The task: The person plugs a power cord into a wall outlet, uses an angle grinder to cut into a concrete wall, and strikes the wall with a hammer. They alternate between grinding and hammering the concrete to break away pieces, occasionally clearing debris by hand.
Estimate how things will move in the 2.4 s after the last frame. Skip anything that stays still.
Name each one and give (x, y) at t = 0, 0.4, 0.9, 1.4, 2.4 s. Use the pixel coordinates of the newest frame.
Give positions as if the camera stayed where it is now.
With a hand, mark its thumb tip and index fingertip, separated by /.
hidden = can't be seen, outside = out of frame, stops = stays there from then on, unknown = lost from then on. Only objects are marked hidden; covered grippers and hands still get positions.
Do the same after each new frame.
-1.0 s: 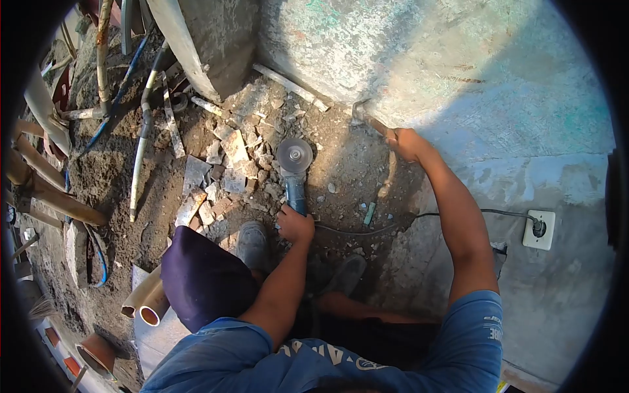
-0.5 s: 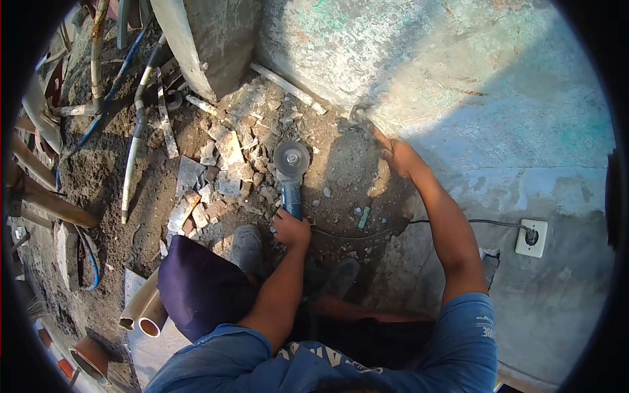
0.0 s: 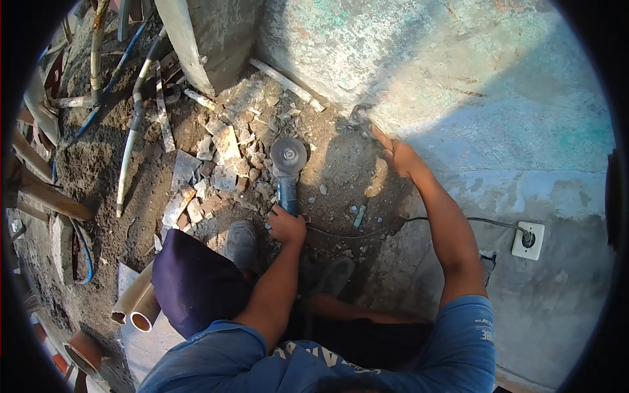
claw hammer with brown handle: (378, 135) (381, 116) (380, 137) (394, 155) (352, 195)
blue angle grinder: (287, 181) (287, 180) (287, 181) (288, 181) (298, 190)
left hand: (297, 217)/(279, 210) (297, 217)/(279, 210) (297, 217)/(279, 210) (299, 217)/(279, 210) (337, 215)/(333, 213)
right hand: (386, 140)/(392, 137) (380, 139)/(388, 134) (379, 156)/(386, 152) (382, 164)/(383, 171) (383, 176)/(385, 180)

